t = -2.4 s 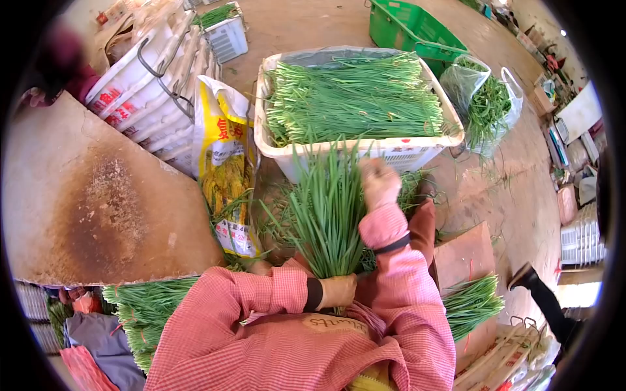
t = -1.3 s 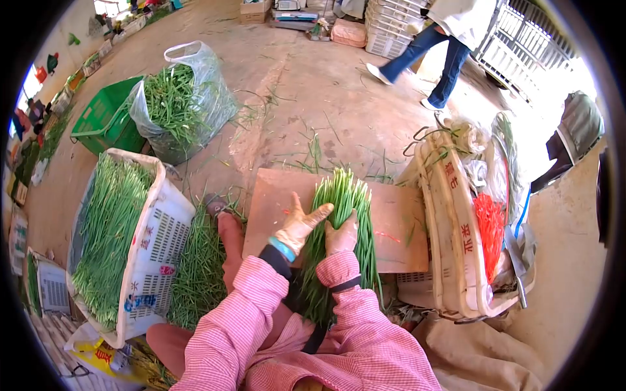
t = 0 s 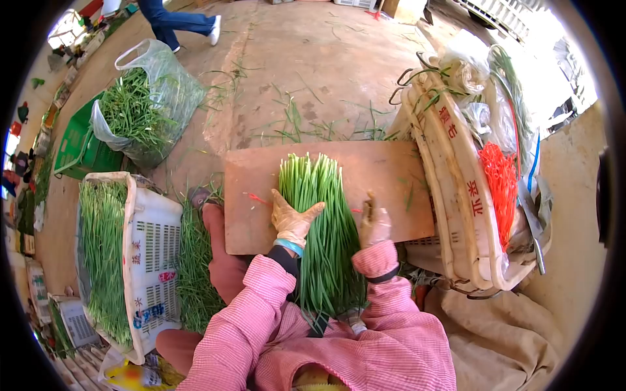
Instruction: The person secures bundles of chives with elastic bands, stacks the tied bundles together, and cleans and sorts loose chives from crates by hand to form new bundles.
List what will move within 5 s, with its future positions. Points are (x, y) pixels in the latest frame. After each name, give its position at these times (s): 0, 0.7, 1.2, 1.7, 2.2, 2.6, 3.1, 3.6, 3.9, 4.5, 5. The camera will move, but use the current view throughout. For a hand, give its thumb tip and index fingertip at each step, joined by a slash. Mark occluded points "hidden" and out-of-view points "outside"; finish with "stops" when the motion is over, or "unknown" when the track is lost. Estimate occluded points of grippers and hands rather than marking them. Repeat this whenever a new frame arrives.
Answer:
bundle of green chives: (323, 230) (316, 229) (316, 229) (316, 229) (313, 242) (313, 247) (314, 248) (312, 247) (319, 234) (312, 246) (293, 249)
red tie band: (258, 199) (356, 193) (350, 193) (271, 190) (269, 194) (270, 196) (272, 197) (276, 194) (291, 197) (304, 203) (281, 210)
left hand: (323, 205)/(272, 190) (271, 198)/(258, 197) (270, 193)/(271, 193) (281, 197)/(280, 193) (281, 200)/(277, 196) (281, 200)/(278, 196) (283, 202)/(279, 197) (281, 197)/(282, 195) (288, 197)/(287, 197) (298, 194)/(294, 191) (277, 202)/(273, 202)
right hand: (367, 209)/(369, 194) (373, 190)/(378, 188) (361, 182)/(356, 182) (305, 190)/(302, 185) (284, 195)/(286, 194) (284, 199)/(284, 194) (283, 197)/(286, 195) (284, 197)/(285, 193) (290, 164)/(293, 158) (295, 221)/(326, 186) (290, 215)/(302, 184)

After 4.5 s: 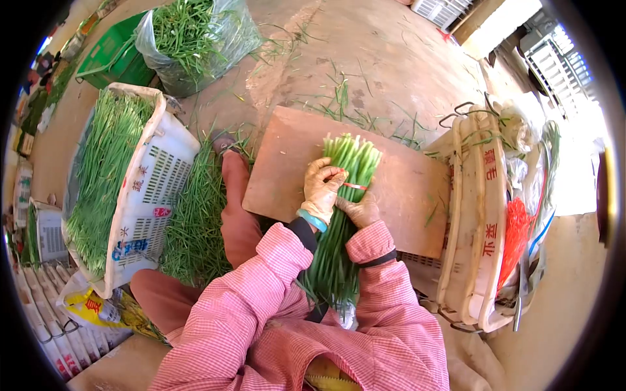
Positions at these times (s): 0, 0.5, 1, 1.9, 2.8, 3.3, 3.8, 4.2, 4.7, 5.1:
bundle of green chives: (337, 230) (326, 227) (322, 227) (413, 212) (316, 166) (324, 170) stops
red tie band: (354, 186) (334, 184) (326, 187) (358, 187) (278, 172) (277, 196) (278, 187) stops
left hand: (345, 174)/(340, 169) (327, 175)/(323, 173) (325, 156)/(277, 149) (340, 185)/(378, 177) (262, 202)/(250, 131) (273, 192)/(270, 169) (280, 190)/(271, 169) (282, 206)/(268, 168) stops
right hand: (331, 199)/(367, 176) (331, 191)/(352, 166) (335, 188)/(331, 189) (341, 173)/(351, 168) (282, 198)/(281, 192) (282, 205)/(278, 221) (243, 151)/(254, 128) (353, 195)/(351, 199) (350, 195)/(344, 196) (315, 198)/(319, 196)

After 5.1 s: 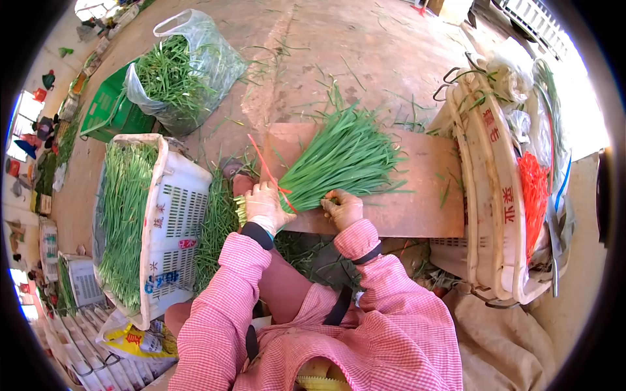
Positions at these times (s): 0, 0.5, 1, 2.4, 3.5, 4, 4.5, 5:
bundle of green chives: (325, 171) (325, 173) (321, 173) (338, 186) (330, 174) stops
red tie band: (285, 195) (285, 197) (285, 198) (293, 210) (289, 203) stops
left hand: (291, 217)/(272, 180) (292, 216)/(273, 180) (293, 218)/(273, 182) (289, 224)/(285, 200) (295, 223)/(277, 181) stops
right hand: (321, 201)/(325, 200) (373, 189)/(380, 164) (370, 137)/(369, 135) (425, 165)/(431, 163) (395, 174)/(399, 164) (375, 175)/(380, 164) (374, 173)/(379, 167) (424, 150)/(426, 149)

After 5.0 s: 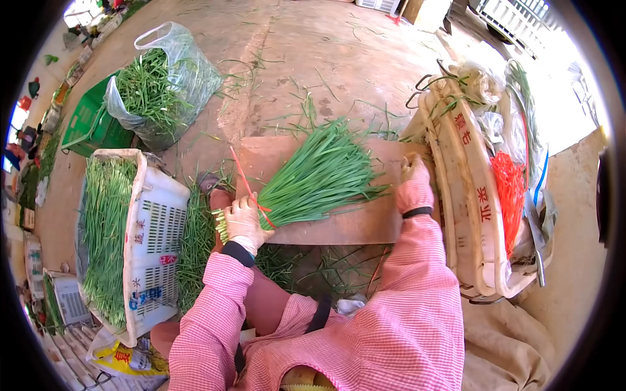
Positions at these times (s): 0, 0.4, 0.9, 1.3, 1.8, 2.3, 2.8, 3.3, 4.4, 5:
bundle of green chives: (305, 184) (306, 184) (301, 187) (291, 183) (249, 254) (222, 279) (225, 280) (220, 288) (231, 286) (226, 286)
red tie band: (263, 212) (265, 213) (265, 213) (265, 213) (281, 327) (261, 342) (266, 345) (271, 352) (276, 351) (271, 342)
left hand: (270, 232)/(252, 191) (270, 234)/(252, 194) (272, 233)/(251, 193) (271, 229)/(268, 210) (233, 340)/(257, 289) (229, 315)/(224, 282) (237, 318)/(229, 283) (252, 323)/(236, 290) (259, 319)/(245, 287) (232, 307)/(237, 283)
right hand: (396, 157)/(399, 156) (393, 151)/(388, 156) (364, 189)/(363, 178) (388, 186)/(405, 172) (280, 300)/(259, 268) (276, 290)/(278, 248) (264, 252)/(263, 235) (226, 199)/(175, 195) (202, 213)/(207, 196) (242, 288)/(222, 280)

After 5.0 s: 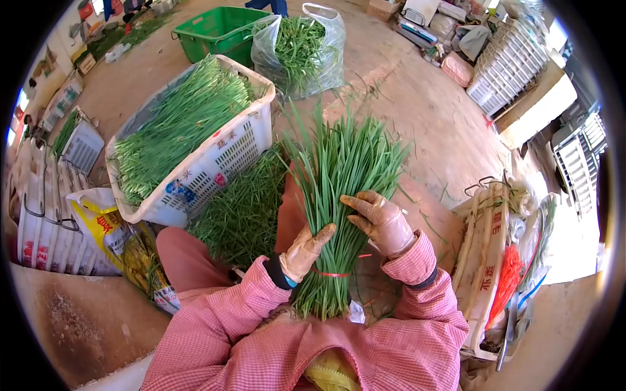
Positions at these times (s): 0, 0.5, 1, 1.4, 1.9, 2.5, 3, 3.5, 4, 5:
bundle of green chives: (339, 210) (342, 210) (334, 210) (362, 179) (404, 154) (306, 203) (165, 219) (135, 244) (121, 235) (130, 328)
red tie band: (333, 275) (334, 278) (326, 270) (353, 246) (324, 195) (278, 118) (159, 199) (147, 260) (125, 232) (168, 317)
left hand: (331, 228)/(337, 217) (345, 236)/(345, 215) (325, 225)/(330, 212) (344, 191)/(349, 175) (388, 183)/(384, 156) (226, 172)/(288, 167) (160, 223)/(153, 177) (163, 263)/(132, 226) (143, 240)/(99, 225) (161, 323)/(138, 310)
right hand: (355, 216)/(349, 201) (374, 157)/(388, 124) (451, 144)/(463, 134) (369, 211)/(370, 183) (391, 184)/(393, 171) (302, 183)/(294, 166) (221, 186)/(247, 106) (134, 260)/(125, 200) (132, 123)/(138, 103) (137, 323)/(126, 303)

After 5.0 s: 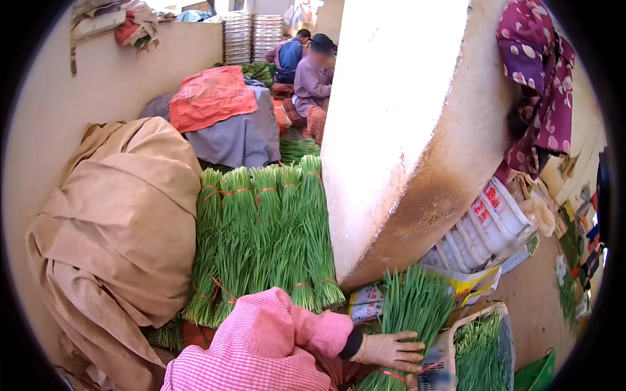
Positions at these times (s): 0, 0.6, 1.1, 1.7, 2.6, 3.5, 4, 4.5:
bundle of green chives: (409, 327) (350, 276) (226, 221) (214, 235) (201, 249) (202, 260) (200, 257) hidden
red tie band: (393, 375) (325, 334) (213, 265) hidden hidden hidden hidden hidden
left hand: (391, 360)/(418, 358) (340, 306)/(350, 285) (216, 246)/(205, 227) (250, 279)/(257, 272) (197, 270)/(188, 263) (195, 285)/(182, 270) (197, 282)/(181, 267) (242, 293)/(236, 277)
right hand: (414, 356)/(427, 344) (334, 333)/(354, 315) (373, 326)/(385, 311) (382, 386)/(399, 378) (377, 387)/(383, 383) outside outside outside

